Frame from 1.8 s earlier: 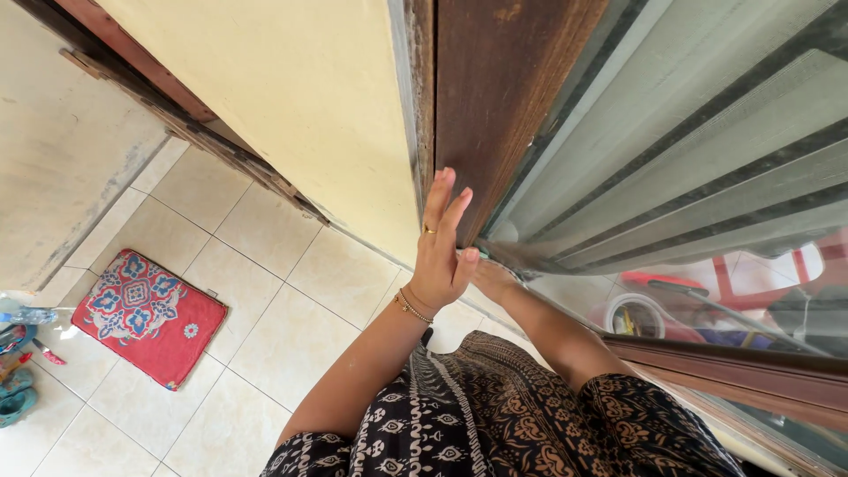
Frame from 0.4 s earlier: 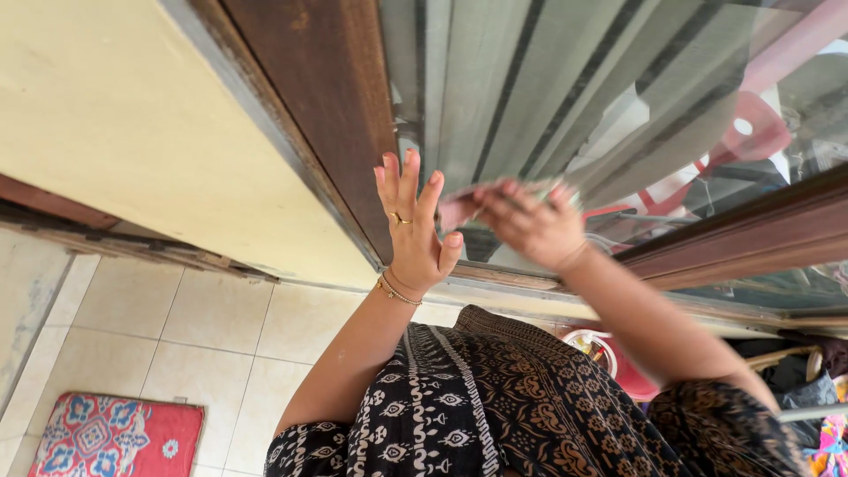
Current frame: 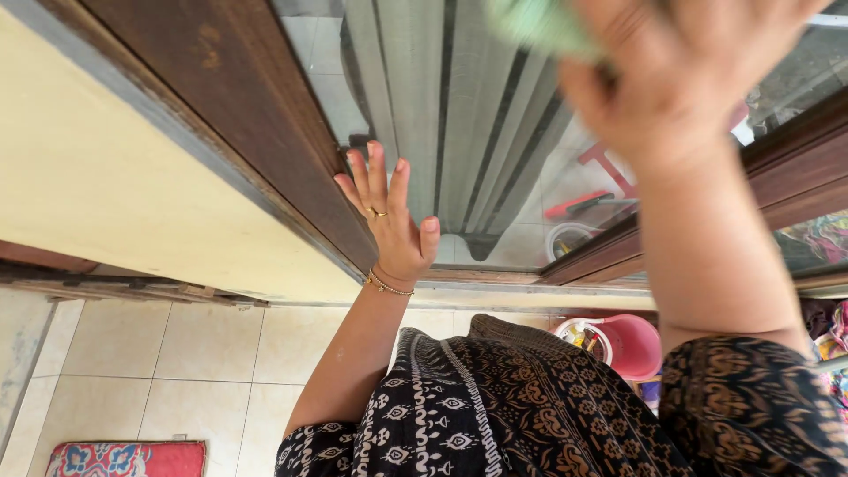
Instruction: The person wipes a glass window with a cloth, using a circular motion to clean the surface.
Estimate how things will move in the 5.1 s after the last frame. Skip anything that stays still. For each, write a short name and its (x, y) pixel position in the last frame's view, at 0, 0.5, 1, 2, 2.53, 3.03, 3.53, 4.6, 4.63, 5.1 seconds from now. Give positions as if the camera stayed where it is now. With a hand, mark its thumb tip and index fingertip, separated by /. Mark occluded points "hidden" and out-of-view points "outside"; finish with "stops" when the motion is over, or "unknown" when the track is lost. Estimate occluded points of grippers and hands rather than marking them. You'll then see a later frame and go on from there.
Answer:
green and pink cleaning cloth: (543, 24) (497, 223) (548, 41) (535, 101) (486, 261) (460, 198) hidden (454, 258) (460, 259) (425, 237)
left hand: (431, 215)/(401, 159) (429, 206)/(403, 159) (408, 193)/(379, 160) (398, 191)/(366, 155) (405, 193)/(373, 157) (408, 212)/(386, 161) (350, 253)/(303, 208) (365, 253)/(338, 211) (366, 253)/(339, 211) (379, 256)/(352, 210)
right hand: (592, 81)/(581, 40) (509, 235)/(498, 222) (577, 102)/(573, 53) (560, 128)/(577, 71) (484, 276)/(467, 259) (476, 216)/(458, 196) unknown

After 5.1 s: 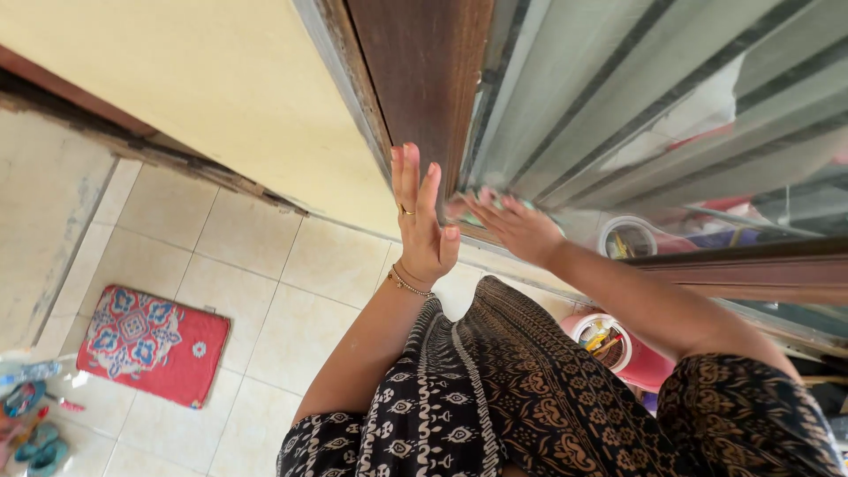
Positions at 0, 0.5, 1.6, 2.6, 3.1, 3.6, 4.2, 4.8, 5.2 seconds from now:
green and pink cleaning cloth: (488, 204) outside (568, 17) (823, 117) (708, 211) (827, 81) (560, 257) (626, 189) (715, 56)
left hand: (451, 224)/(433, 164) (454, 244)/(415, 180) (526, 264)/(516, 194) (574, 225)/(586, 172) (578, 203)/(586, 150) (571, 192)/(573, 140) (557, 190)/(553, 142) (568, 197)/(572, 138) (576, 229)/(580, 163)
right hand: (497, 227)/(471, 204) (467, 32)/outside (630, 114)/(630, 74) (756, 164)/outside (662, 218)/(710, 199) outside (569, 278)/(544, 256) (641, 206)/(630, 180) (723, 131)/(777, 55)

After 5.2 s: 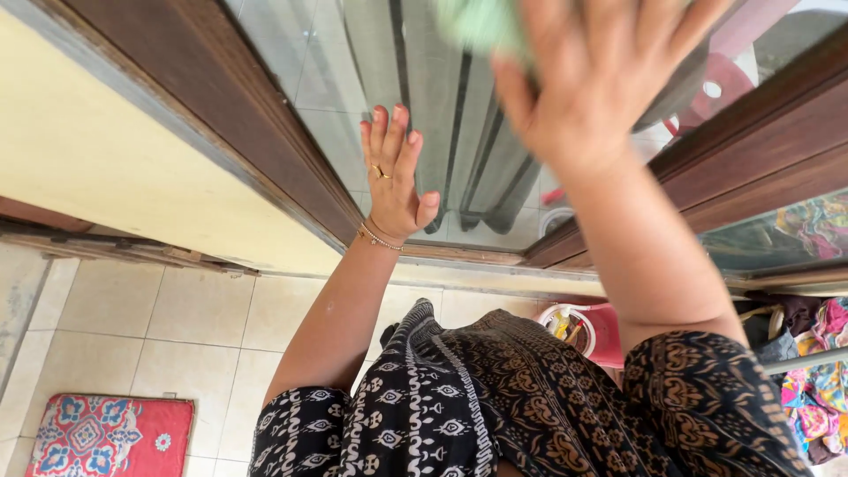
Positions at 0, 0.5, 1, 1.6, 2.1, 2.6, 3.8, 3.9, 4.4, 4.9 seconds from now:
green and pink cleaning cloth: (484, 24) (436, 201) (402, 216) (376, 228) (449, 249) (459, 36) (694, 60) (629, 140) (587, 180) (569, 22)
left hand: (433, 189)/(416, 129) (373, 191)/(341, 136) (311, 218)/(249, 167) (334, 242)/(298, 195) (372, 249)/(350, 200) (410, 220)/(387, 157) (421, 157)/(408, 114) (425, 160)/(413, 115) (431, 155)/(426, 111) (414, 152)/(408, 111)
right hand: (515, 84)/(522, 15) (452, 208)/(425, 192) (320, 70)/(295, 36) (390, 247)/(364, 232) (455, 265)/(430, 255) (547, 74)/(528, 13) (670, 37)/outside (588, 154)/(626, 118) (552, 199)/(584, 167) (607, 81)/(632, 30)

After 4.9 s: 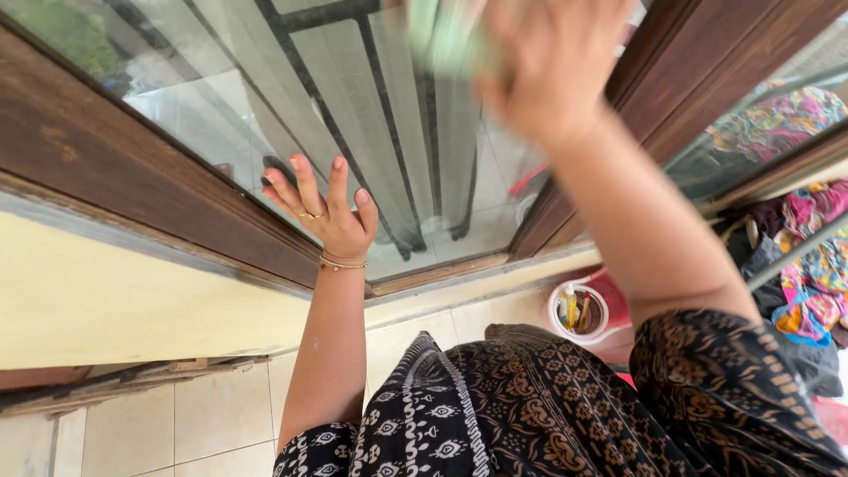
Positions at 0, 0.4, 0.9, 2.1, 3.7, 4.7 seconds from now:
green and pink cleaning cloth: (450, 33) (439, 241) hidden (408, 263) (454, 35) (533, 13)
left hand: (357, 190)/(338, 156) (354, 203)/(337, 161) (318, 259)/(250, 226) (344, 304)/(295, 282) (430, 266)/(400, 220) (478, 237)/(463, 190)
right hand: (504, 70)/(506, 23) (453, 238)/(424, 239) unknown

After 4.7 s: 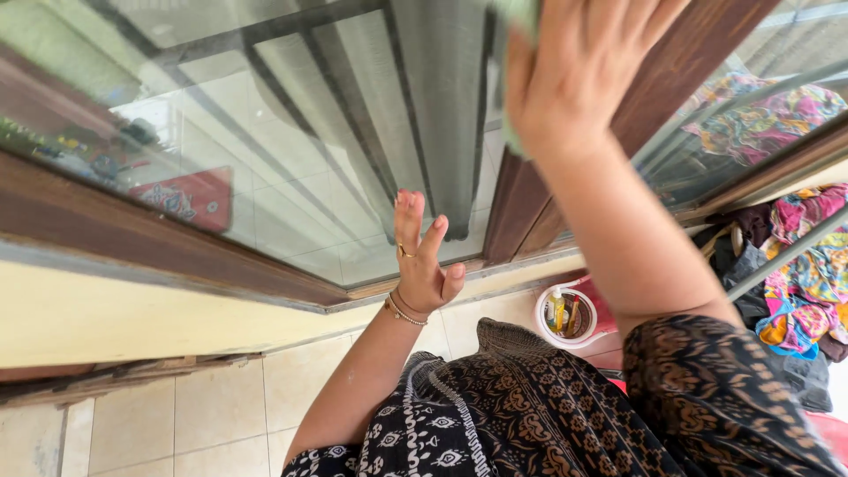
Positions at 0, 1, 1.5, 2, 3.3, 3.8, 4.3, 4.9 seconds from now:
green and pink cleaning cloth: (514, 33) (575, 20) (570, 185) hidden (638, 174) (593, 99) (656, 178) (565, 219)
left hand: (460, 263)/(443, 216) (517, 159)/(529, 103) (525, 154)/(550, 113) (476, 187)/(494, 154) (516, 221)/(544, 205) (516, 216)/(542, 200) (513, 226)/(533, 215) (531, 231)/(554, 211)
right hand: (528, 43)/outside (544, 35)/outside (546, 190)/(573, 176) unknown

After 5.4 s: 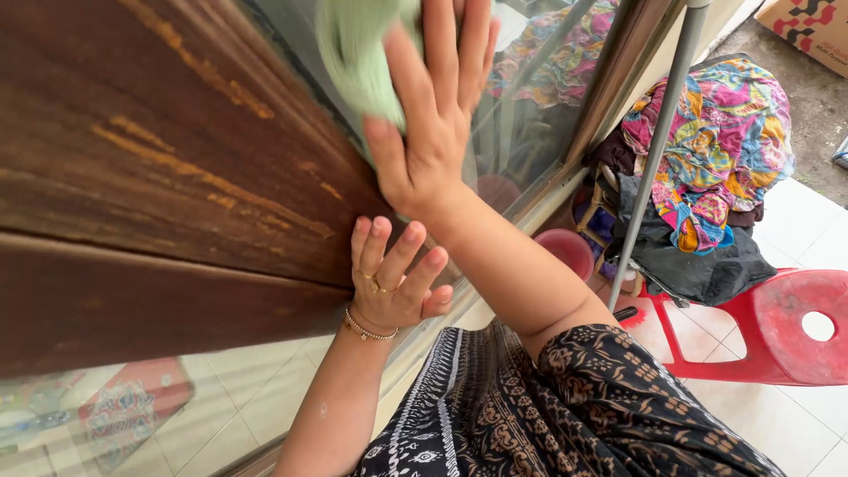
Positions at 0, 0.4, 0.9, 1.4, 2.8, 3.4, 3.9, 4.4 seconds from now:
green and pink cleaning cloth: (364, 56) (462, 224) (354, 71) (455, 220) hidden (570, 156) (497, 217) (263, 110)
left hand: (446, 291)/(442, 248) (443, 290)/(445, 246) (436, 298)/(437, 251) (429, 298)/(432, 252) (440, 280)/(444, 241) (438, 286)/(443, 252) (437, 283)/(445, 246) (396, 329)/(390, 284)
right hand: (387, 120)/(405, 49) (442, 253)/(447, 226) (372, 131)/(369, 66) (429, 247)/(438, 218) unknown

